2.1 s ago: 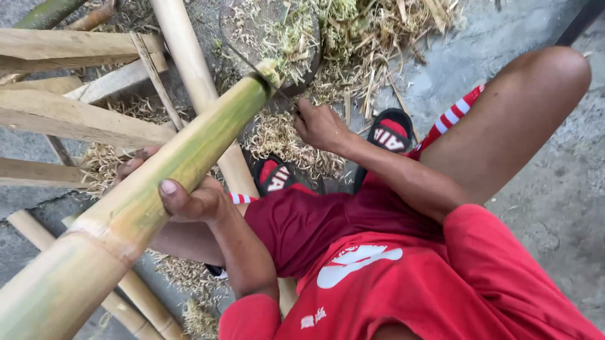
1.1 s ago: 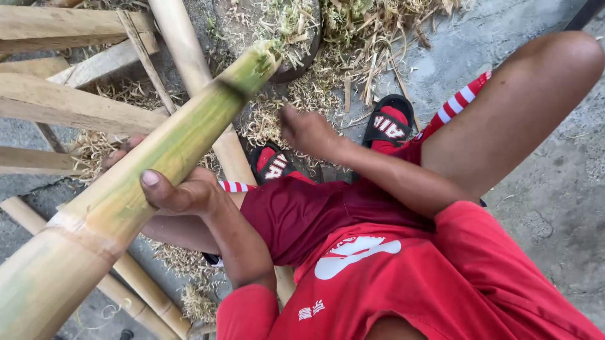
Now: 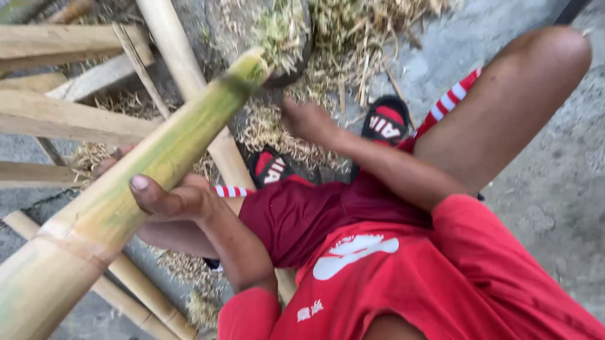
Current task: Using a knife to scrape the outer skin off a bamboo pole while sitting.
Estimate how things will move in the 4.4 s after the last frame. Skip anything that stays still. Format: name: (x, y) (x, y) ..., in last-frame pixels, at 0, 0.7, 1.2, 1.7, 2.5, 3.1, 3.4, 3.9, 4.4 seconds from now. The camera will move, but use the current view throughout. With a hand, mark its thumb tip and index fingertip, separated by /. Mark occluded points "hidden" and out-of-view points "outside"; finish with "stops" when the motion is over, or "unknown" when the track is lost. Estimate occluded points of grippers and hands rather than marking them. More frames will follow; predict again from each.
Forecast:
long dark knife: (244, 87) (279, 64) (237, 89) (281, 63) (285, 68) (235, 73) (231, 90) (269, 58) (228, 92)
left hand: (138, 177)/(98, 165) (141, 177)/(97, 171) (138, 178)/(96, 172) (138, 182)/(86, 174) (151, 184)/(90, 177) (142, 174)/(93, 174) (140, 174)/(102, 163) (139, 171)/(96, 165) (128, 169)/(95, 161)
right hand: (283, 116)/(285, 110) (305, 93)/(311, 90) (286, 114)/(292, 110) (308, 94)/(312, 86) (308, 92)/(313, 89) (282, 112)/(284, 101) (273, 130)/(278, 121) (296, 98)/(301, 94) (276, 127)/(280, 124)

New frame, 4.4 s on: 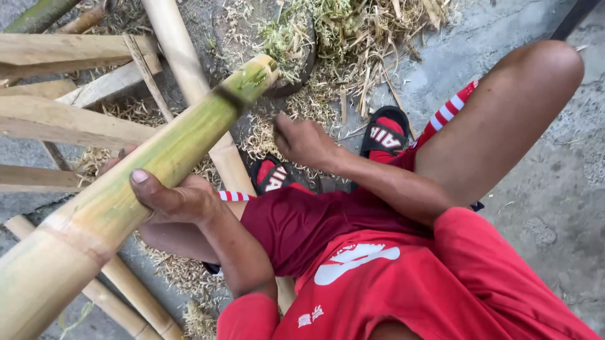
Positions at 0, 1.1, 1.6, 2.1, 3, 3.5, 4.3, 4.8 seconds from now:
long dark knife: (234, 100) (239, 87) (255, 81) (251, 92) (206, 124) (240, 87) (257, 78) (253, 81)
left hand: (137, 172)/(106, 164) (129, 164)/(98, 157) (136, 163)/(98, 166) (156, 177)/(88, 171) (146, 179)/(79, 174) (143, 176)/(81, 169) (149, 178)/(84, 168) (150, 176)/(86, 168)
right hand: (281, 135)/(284, 132) (283, 124)/(290, 120) (293, 119)/(298, 117) (288, 126)/(285, 106) (270, 142)/(275, 132) (277, 123)/(282, 116) (292, 116)/(298, 108) (286, 116)/(294, 108)

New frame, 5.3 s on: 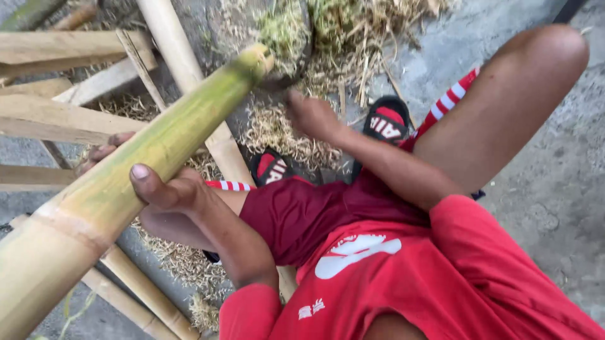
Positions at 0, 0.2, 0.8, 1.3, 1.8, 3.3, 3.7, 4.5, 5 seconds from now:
green-yellow bamboo pole: (121, 181) (118, 183) (122, 186) (126, 184) (128, 191) (124, 189) (122, 182) (121, 180) (125, 187)
long dark knife: (251, 73) (238, 77) (252, 65) (262, 69) (212, 101) (273, 69) (247, 73) (262, 67) (245, 83)
left hand: (136, 170)/(76, 165) (137, 169)/(77, 167) (144, 177)/(78, 170) (150, 171)/(88, 167) (159, 177)/(94, 170) (149, 173)/(84, 171) (139, 166)/(85, 168) (135, 165)/(99, 148) (140, 174)/(92, 166)
right hand: (287, 109)/(291, 100) (280, 113)/(287, 106) (286, 104)/(294, 96) (290, 104)/(297, 97) (273, 135)/(280, 124) (300, 104)/(303, 100) (281, 111)/(288, 106) (293, 100)/(301, 96) (283, 116)/(290, 110)

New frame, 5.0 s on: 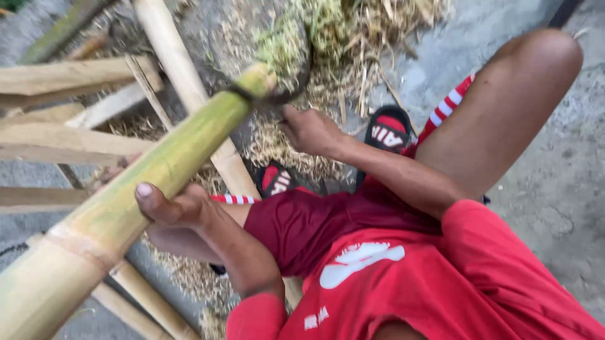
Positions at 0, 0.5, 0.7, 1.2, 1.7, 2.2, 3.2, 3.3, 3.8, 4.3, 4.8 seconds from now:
green-yellow bamboo pole: (128, 198) (127, 192) (125, 191) (121, 190) (118, 193) (112, 189) (118, 194) (117, 193) (119, 187) stops
long dark knife: (246, 94) (207, 128) (267, 72) (233, 98) (202, 121) (267, 72) (240, 92) (200, 128) (228, 100) (261, 71) (278, 68)
left hand: (142, 185)/(96, 179) (137, 178)/(89, 171) (142, 177)/(90, 174) (135, 171)/(98, 163) (133, 175)/(90, 168) (124, 170)/(85, 170) (137, 172)/(94, 173) (133, 172)/(95, 167) (129, 169)/(92, 162) (127, 166)/(94, 169) (139, 170)/(95, 171)
right hand: (284, 125)/(291, 120) (272, 142)/(278, 132) (292, 108)/(297, 102) (277, 135)/(285, 126) (273, 140)/(277, 133) (292, 115)/(296, 113) (280, 123)/(282, 116) (263, 154)/(270, 145) (277, 126)/(281, 119) (296, 96)/(299, 116) (301, 101)/(304, 97)

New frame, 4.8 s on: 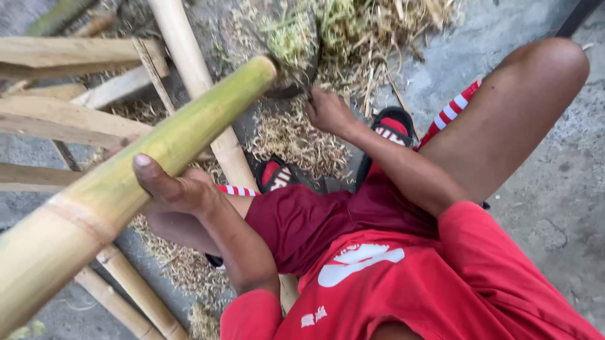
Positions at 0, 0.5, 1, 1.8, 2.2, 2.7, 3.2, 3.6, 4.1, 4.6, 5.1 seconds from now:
green-yellow bamboo pole: (123, 178) (124, 183) (129, 179) (119, 176) (158, 197) (252, 207) (281, 208) (287, 201) (294, 203) (298, 197) (298, 197)
long dark knife: (284, 66) (259, 73) (249, 84) (280, 70) (304, 65) (270, 68) (272, 74) (273, 80) (277, 86) (286, 100) (289, 99)
left hand: (144, 159)/(99, 160) (146, 164)/(86, 165) (153, 162)/(89, 164) (134, 150)/(105, 159) (167, 198)/(130, 195) (249, 261)/(262, 228) (277, 224)/(259, 200) (292, 124)/(254, 97) (299, 124)/(275, 103) (268, 90)/(272, 101) (264, 91)/(274, 106)
right hand: (305, 99)/(308, 95) (289, 109)/(296, 103) (288, 121)/(291, 113) (306, 106)/(311, 105) (316, 92)/(324, 90) (291, 112)/(301, 110) (296, 104)/(300, 99) (319, 106)/(311, 88) (317, 109)/(316, 96) (323, 109)/(323, 102) (319, 109)/(322, 103)

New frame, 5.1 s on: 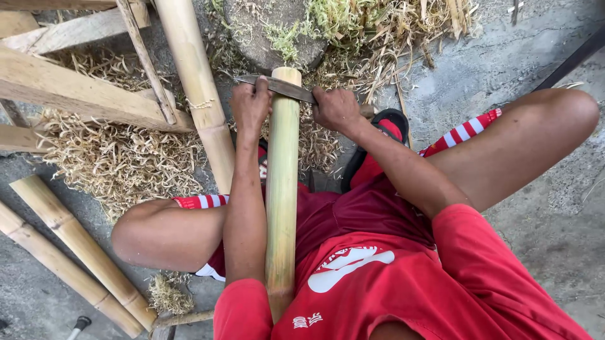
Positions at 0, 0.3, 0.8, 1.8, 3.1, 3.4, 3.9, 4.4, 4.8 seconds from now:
long dark knife: (287, 89) (286, 85) (281, 87) (280, 87) (283, 90) (282, 69) (287, 85) (290, 73) (283, 91)
left hand: (262, 75)/(270, 93) (264, 74)/(265, 87) (300, 125)/(268, 108) (300, 127)/(263, 97) (294, 127)/(262, 104) (295, 126)/(258, 100) (295, 123)/(269, 98) (294, 121)/(269, 100) (287, 116)/(282, 102)
right hand: (317, 104)/(321, 99) (307, 102)/(314, 87) (305, 99)/(316, 96) (303, 98)/(316, 96) (302, 96)/(313, 100) (304, 83)/(318, 91) (310, 97)/(323, 101) (310, 87)/(325, 93) (308, 102)/(323, 102)

